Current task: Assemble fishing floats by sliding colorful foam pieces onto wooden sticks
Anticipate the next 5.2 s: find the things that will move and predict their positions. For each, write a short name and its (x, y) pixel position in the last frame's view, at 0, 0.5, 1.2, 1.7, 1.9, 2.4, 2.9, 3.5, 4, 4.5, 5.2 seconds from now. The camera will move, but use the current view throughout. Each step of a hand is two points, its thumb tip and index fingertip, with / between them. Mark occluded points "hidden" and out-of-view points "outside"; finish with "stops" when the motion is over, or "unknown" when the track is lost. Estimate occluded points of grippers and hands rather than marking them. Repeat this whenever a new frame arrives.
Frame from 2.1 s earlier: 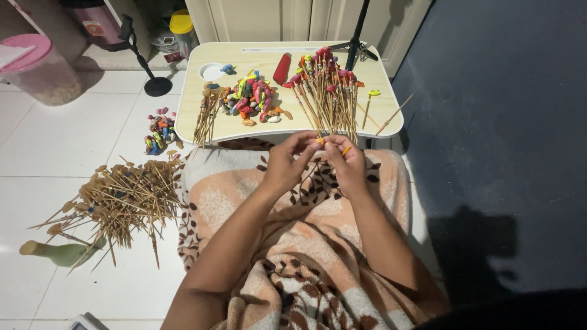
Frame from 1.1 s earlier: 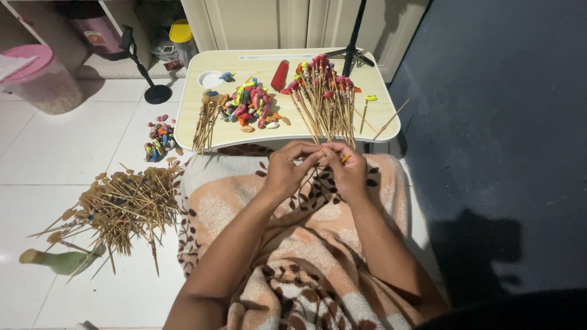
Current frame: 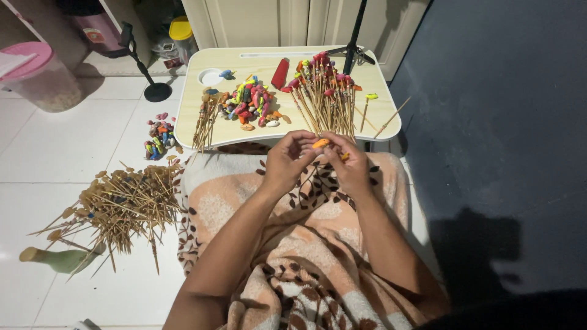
left hand: (321, 152)/(312, 134) (319, 152)/(318, 144) (310, 143)/(314, 136) (319, 150)/(314, 135) (321, 152)/(315, 135) (320, 154)/(316, 139) (316, 153)/(312, 139) (313, 153)/(311, 143) (266, 119)/(264, 113) (254, 125)/(252, 124) (243, 121)/(238, 115)
right hand: (323, 149)/(324, 132) (326, 150)/(324, 144) (329, 148)/(323, 135) (324, 148)/(323, 137) (322, 149)/(325, 136) (323, 147)/(320, 144) (321, 148)/(319, 140) (321, 151)/(316, 147) (324, 150)/(323, 138) (357, 119)/(359, 111) (364, 119)/(371, 111)

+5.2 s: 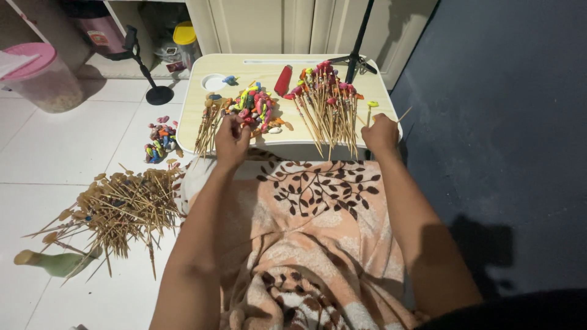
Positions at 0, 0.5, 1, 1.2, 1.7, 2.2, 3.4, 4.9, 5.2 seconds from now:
yellow foam piece: (372, 105) (341, 92) (287, 168) (291, 172) (298, 177) (299, 180) (298, 180) (294, 179) (299, 170)
wooden stick with flat olive tip: (369, 119) (355, 117) (314, 169) (315, 170) (321, 165) (325, 168) (323, 166) (320, 164) (328, 160)
thin orange hand tool: hidden (367, 141) (349, 178) (350, 181) hidden hidden hidden hidden hidden
left hand: (248, 128)/(243, 122) (260, 142)/(257, 138) (287, 174)/(286, 164) (293, 178)/(289, 168) (299, 181)/(298, 171) (299, 186)/(298, 174) (299, 185)/(298, 174) (295, 184)/(292, 173) (301, 175)/(299, 165)
right hand: (367, 129)/(375, 120) (356, 137)/(354, 135) (330, 171)/(333, 161) (335, 169)/(367, 154) (308, 182)/(305, 174) (307, 183)/(304, 178) (306, 184)/(305, 180) (302, 181)/(298, 178) (307, 176)/(305, 171)

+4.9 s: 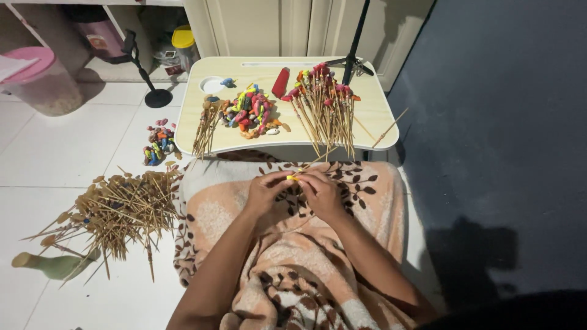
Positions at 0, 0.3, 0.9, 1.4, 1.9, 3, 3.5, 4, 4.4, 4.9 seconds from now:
yellow foam piece: (291, 178) (296, 169) (306, 165) (309, 167) (311, 176) (314, 172) (314, 169) (313, 167) (313, 165) (318, 167)
wooden stick with flat olive tip: (315, 161) (321, 157) (338, 164) (342, 170) (343, 169) (332, 197) (350, 177) (348, 173) (345, 170) (338, 186)
left hand: (292, 183)/(290, 173) (297, 174)/(295, 164) (311, 171)/(314, 160) (312, 173)/(315, 164) (311, 170)/(315, 161) (312, 178)/(321, 167) (317, 170)/(317, 162) (317, 165)/(319, 159) (318, 171)/(317, 158) (319, 175)/(324, 154)
right hand: (299, 180)/(295, 177) (304, 175)/(301, 170) (314, 176)/(317, 169) (316, 177)/(318, 173) (319, 175)/(319, 175) (329, 176)/(322, 175) (321, 176)/(326, 171) (319, 170)/(317, 171) (320, 170)/(318, 167) (325, 169)/(326, 161)

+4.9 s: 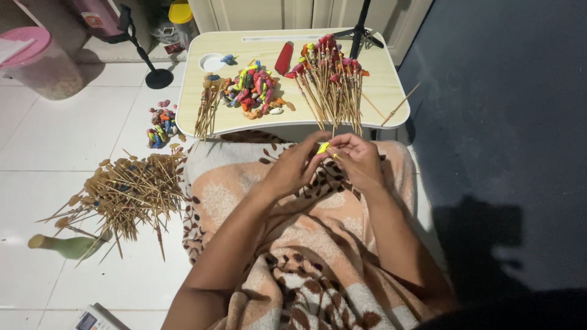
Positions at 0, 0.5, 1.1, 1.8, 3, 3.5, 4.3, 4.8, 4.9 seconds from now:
yellow foam piece: (323, 148) (323, 153) (319, 147) (330, 147) (322, 153) (326, 158) (324, 163) (342, 146) (341, 144)
wooden stick with flat olive tip: (344, 168) (340, 171) (345, 142) (344, 135) (314, 136) (316, 157) (312, 158) (312, 147) (308, 146)
thin orange hand tool: hidden hidden hidden hidden (336, 158) (344, 156) (339, 156) (353, 147) (352, 144)
left hand: (324, 156)/(329, 133) (324, 159)/(324, 148) (324, 153)/(315, 145) (324, 155)/(324, 152) (316, 156)/(303, 152) (325, 167)/(326, 151) (325, 176)/(329, 158) (300, 156)/(302, 144) (300, 155)/(299, 146)
right hand: (330, 149)/(331, 141) (330, 149)/(325, 151) (320, 155)/(320, 144) (319, 158)/(332, 167) (321, 158)/(313, 140) (327, 161)/(323, 153) (328, 164)/(332, 159) (345, 147)/(341, 143) (343, 145)/(339, 142)

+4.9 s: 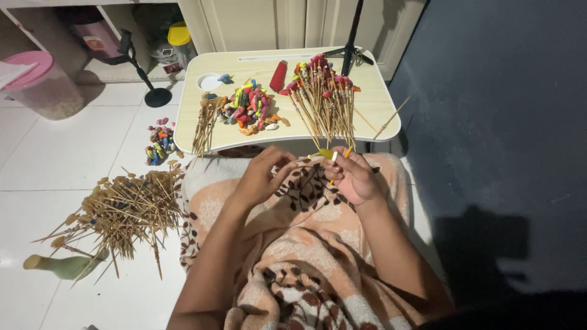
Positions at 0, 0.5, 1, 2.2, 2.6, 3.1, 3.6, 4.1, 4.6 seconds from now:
yellow foam piece: (335, 156) (331, 145) (313, 161) (301, 178) (299, 180) (301, 178) (311, 179) (304, 173) (303, 173)
wooden stick with flat olive tip: (303, 159) (294, 149) (203, 109) (203, 122) stops
thin orange hand tool: (346, 156) (348, 147) (329, 165) hidden hidden (315, 178) hidden hidden hidden
left hand: (295, 168)/(295, 160) (282, 159)/(283, 156) (208, 124)/(203, 123) (302, 186)/(297, 175) (302, 187)/(296, 178) (301, 183)/(296, 173) (310, 181)/(308, 174) (303, 179)/(301, 169) (298, 178)/(297, 172)
right hand: (337, 157)/(333, 154) (331, 148)/(334, 145) (315, 164)/(317, 160) (303, 179)/(303, 177) (303, 180)/(303, 179) (305, 180)/(302, 178) (314, 178)/(313, 179) (307, 179)/(306, 173) (309, 180)/(315, 176)

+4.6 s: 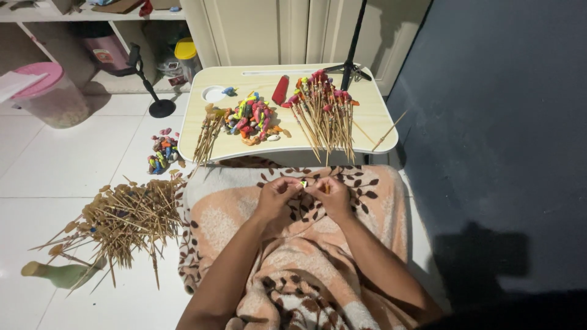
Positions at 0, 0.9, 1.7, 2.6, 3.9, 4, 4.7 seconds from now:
yellow foam piece: (304, 183) (313, 177) (315, 180) (314, 176) (323, 176) (323, 176) (319, 172)
left hand: (298, 188)/(298, 182) (308, 180)/(308, 175) (307, 182)/(312, 177) (307, 179)/(309, 172) (317, 183)/(317, 178) (318, 183)/(318, 177) (320, 179)/(318, 168)
right hand: (309, 190)/(315, 186) (313, 180)/(316, 173) (314, 188)/(318, 163) (316, 184)/(318, 156) (322, 181)/(327, 173) (322, 181)/(328, 174) (324, 172)/(327, 168)

